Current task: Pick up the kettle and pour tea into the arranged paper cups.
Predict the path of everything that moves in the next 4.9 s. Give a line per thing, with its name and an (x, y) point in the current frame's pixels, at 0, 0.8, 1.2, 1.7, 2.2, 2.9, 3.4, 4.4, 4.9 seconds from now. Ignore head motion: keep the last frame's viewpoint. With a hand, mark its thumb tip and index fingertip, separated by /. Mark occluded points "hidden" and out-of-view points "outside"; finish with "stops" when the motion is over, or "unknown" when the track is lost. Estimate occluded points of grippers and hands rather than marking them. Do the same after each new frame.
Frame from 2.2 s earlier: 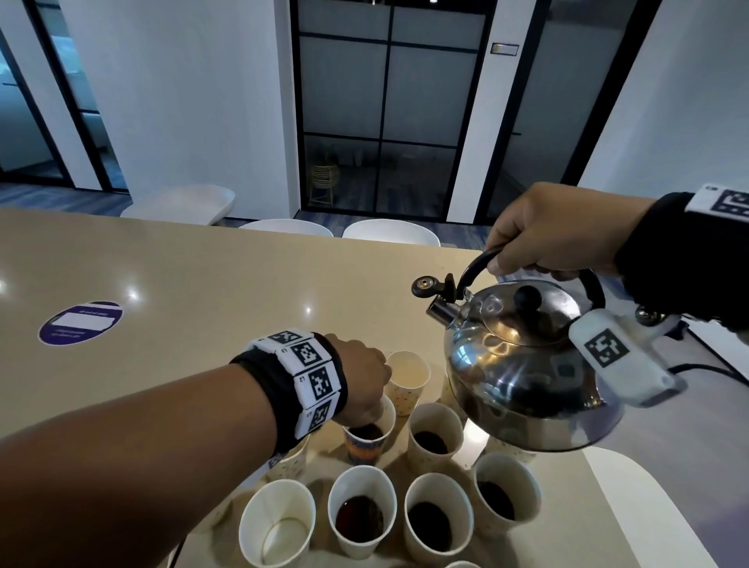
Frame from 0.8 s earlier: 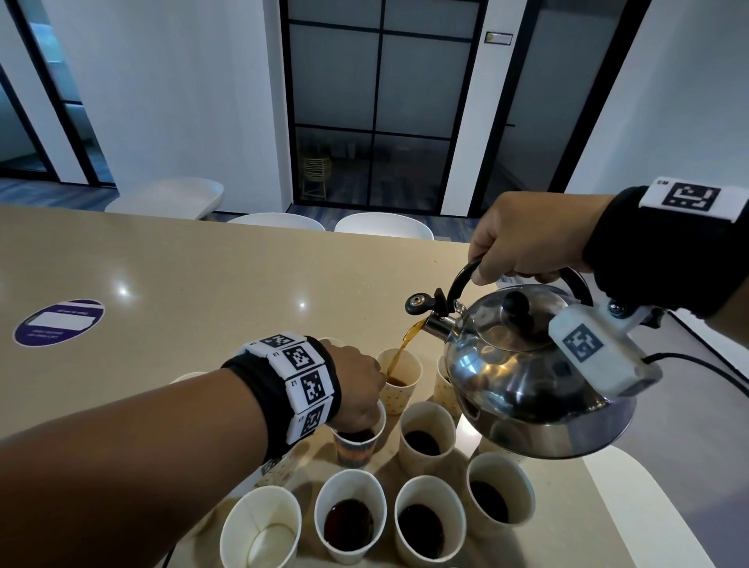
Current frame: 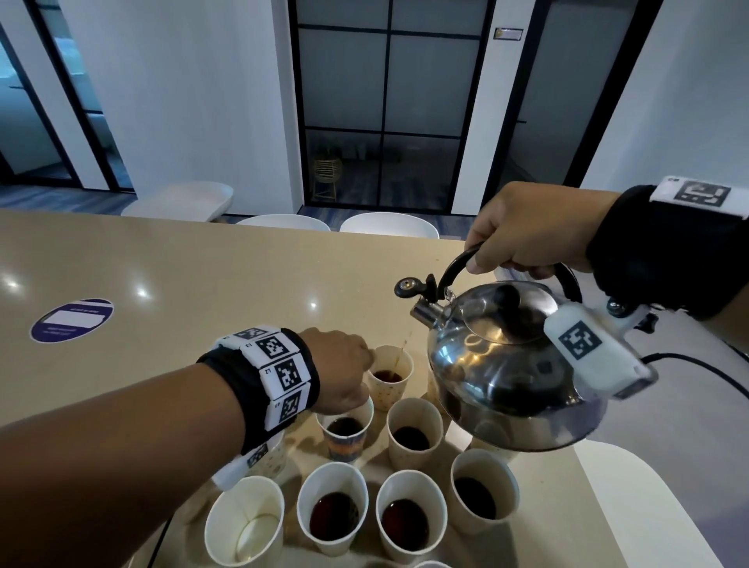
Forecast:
stainless steel kettle: (513, 361) (385, 334) (389, 340) (392, 344) (398, 346) (399, 350) (350, 323) (304, 345) (313, 344)
left hand: (367, 386)/(366, 360) (270, 379)/(273, 355) (266, 377)/(273, 353) (258, 386)/(260, 363) (255, 381)/(258, 362) (255, 381)/(257, 363) (221, 372)/(239, 349) (198, 383)/(208, 367) (186, 389)/(206, 367)
right hand: (468, 270)/(474, 272) (349, 243)/(355, 246) (345, 254)/(350, 255) (346, 263)/(351, 265) (347, 264)/(353, 265) (351, 269)/(358, 271) (334, 231)/(337, 232) (258, 269)/(264, 272) (265, 268)/(271, 271)

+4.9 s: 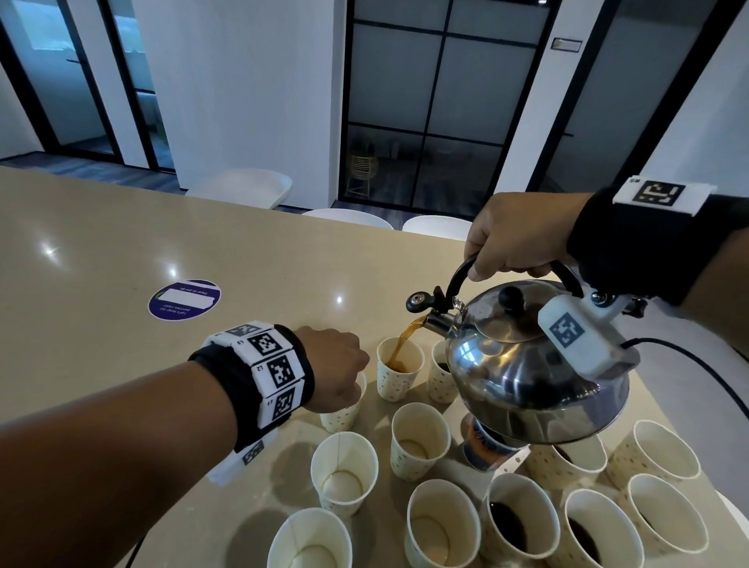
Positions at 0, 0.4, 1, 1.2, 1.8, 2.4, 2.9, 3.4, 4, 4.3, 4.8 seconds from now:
stainless steel kettle: (530, 360) (532, 366) (503, 356) (487, 365) (458, 386) (457, 386) (463, 388) (469, 393) (496, 414) (510, 485) (517, 524)
left hand: (356, 386)/(357, 365) (360, 386)/(361, 364) (327, 407)/(330, 379) (311, 406)/(316, 389) (314, 398)/(318, 393) (314, 393)/(317, 393) (317, 392)/(321, 391) (317, 394)/(321, 388) (304, 459)/(321, 451) (303, 471)/(321, 462) (312, 470)/(326, 462)
right hand: (472, 277)/(477, 280) (475, 282)/(480, 286) (483, 263)/(485, 267) (455, 274)/(460, 279) (397, 308)/(401, 307) (392, 308)/(396, 309) (396, 309)/(401, 312) (402, 309)/(408, 312) (470, 292)/(472, 293) (455, 350)/(460, 354) (429, 396)/(434, 401)

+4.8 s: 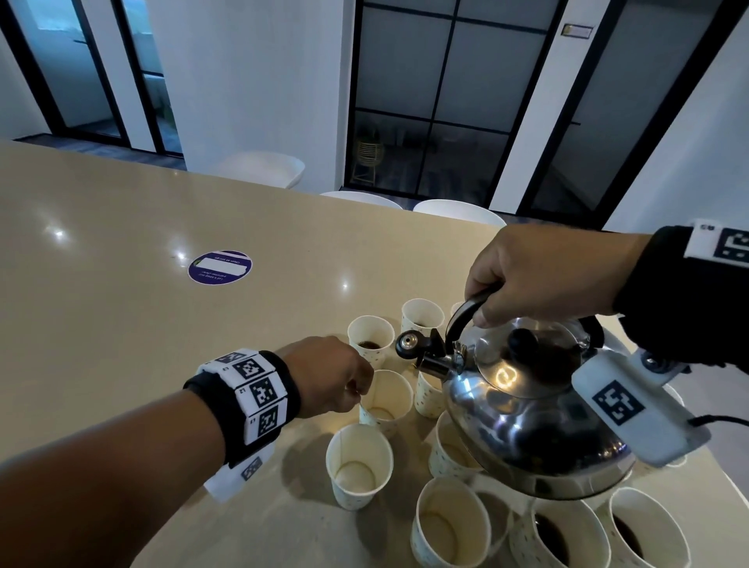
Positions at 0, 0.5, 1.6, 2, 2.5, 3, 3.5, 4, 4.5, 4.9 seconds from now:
stainless steel kettle: (536, 403) (548, 408) (551, 409) (578, 383) (599, 394) (606, 395) (607, 395) (607, 396) (644, 439) (691, 521)
left hand: (355, 396)/(365, 393) (361, 393)/(369, 390) (364, 389)/(368, 388) (401, 370)/(410, 364) (391, 373)/(400, 368) (391, 371)/(400, 366) (395, 370)/(407, 365) (399, 374)/(410, 367) (426, 472)/(423, 470) (428, 544)/(425, 518)
right hand: (466, 316)/(471, 319) (472, 322)/(477, 326) (487, 316)/(493, 320) (541, 283)/(545, 289) (530, 303)/(538, 306) (530, 306)/(537, 307) (527, 306)/(540, 308) (536, 304)/(544, 307) (612, 315)/(614, 319) (601, 379)/(603, 384)

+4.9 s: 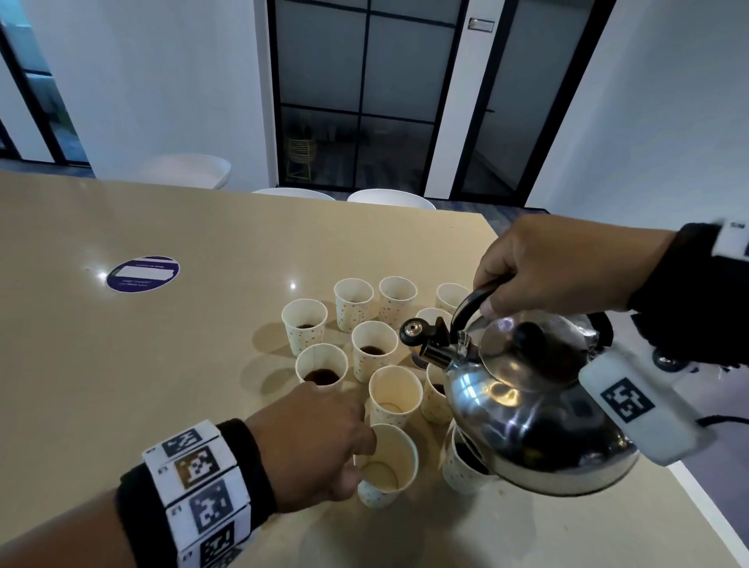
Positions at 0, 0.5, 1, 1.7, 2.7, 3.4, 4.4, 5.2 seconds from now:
stainless steel kettle: (538, 398) (548, 405) (550, 398) (549, 412) (586, 506) (588, 480) (593, 482) (610, 489)
left hand: (360, 474)/(360, 458) (357, 471)/(353, 461) (360, 466)/(353, 462) (359, 467)/(357, 457) (368, 481)/(372, 455) (368, 477)/(372, 452) (366, 481)/(371, 455) (370, 475)/(370, 445)
right hand: (475, 308)/(476, 311) (470, 321)/(476, 323) (463, 321)/(475, 323) (476, 324)/(481, 330) (488, 405)/(492, 405) (469, 398)/(475, 388) (463, 400)/(468, 389) (485, 394)/(492, 385)

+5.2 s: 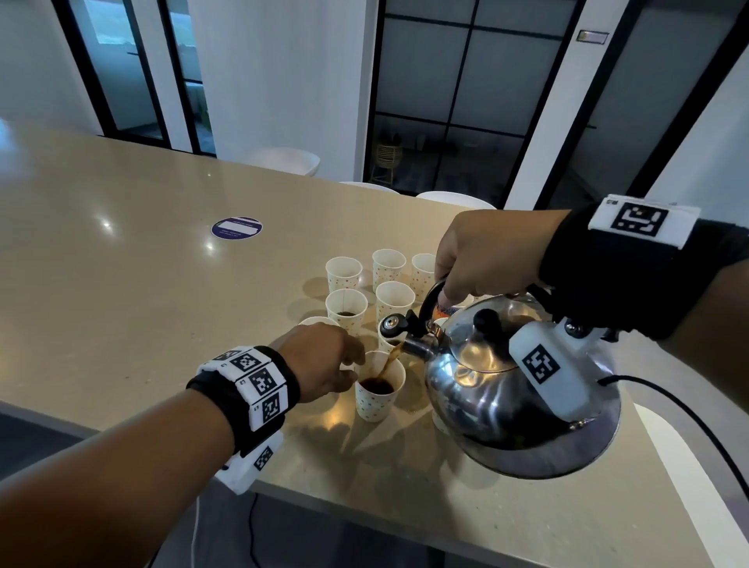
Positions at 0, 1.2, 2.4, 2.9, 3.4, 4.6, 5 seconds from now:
stainless steel kettle: (517, 382) (273, 281) (277, 279) (278, 278) (296, 281) outside outside
left hand: (357, 372)/(365, 357) (285, 338)/(299, 328) (285, 332)/(297, 335) (287, 331)/(297, 333) (317, 313)/(326, 308) (501, 532)/(515, 534) (528, 542)/(560, 521)
right hand: (434, 296)/(444, 296) (344, 249)/(342, 249) (329, 259)/(340, 260) (331, 259)/(339, 261) (376, 229)/(377, 236) outside (725, 401)/(730, 411)

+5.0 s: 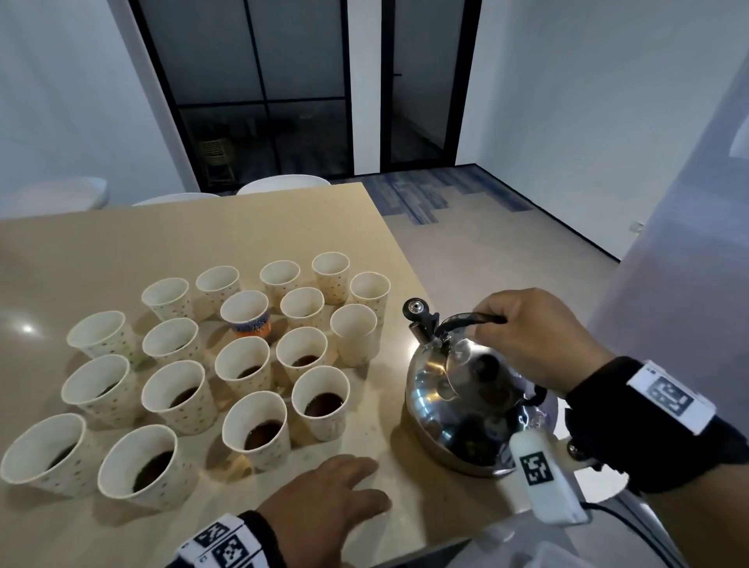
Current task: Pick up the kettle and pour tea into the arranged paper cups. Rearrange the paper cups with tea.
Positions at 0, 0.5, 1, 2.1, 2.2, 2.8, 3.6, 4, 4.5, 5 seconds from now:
stainless steel kettle: (477, 398) (454, 402) (458, 436) (244, 556) (244, 556) hidden hidden hidden hidden hidden
white dotted paper cup: (103, 337) (103, 337) (103, 337) (103, 337) (103, 337) (103, 337) (29, 299) stops
white dotted paper cup: (170, 300) (170, 300) (170, 300) (170, 300) (170, 300) (170, 300) (163, 312) (156, 314) (85, 287) (87, 291)
left hand: (366, 545)/(395, 500) (359, 563)/(397, 490) outside/(393, 487) (108, 460)/(115, 450) (35, 441)/(43, 443) (37, 347)/(69, 324) (3, 296)/outside (1, 297)/(2, 305) outside/(1, 302) outside/(8, 300)
right hand: (471, 329)/(475, 337) (444, 330)/(447, 337) (453, 340)/(451, 339) (164, 413)/(157, 414) (123, 399)/(116, 391) (108, 302)/(116, 309) (123, 302)/(140, 301) (129, 299)/(123, 299) (64, 272)/(52, 271) (73, 278)/(67, 280)

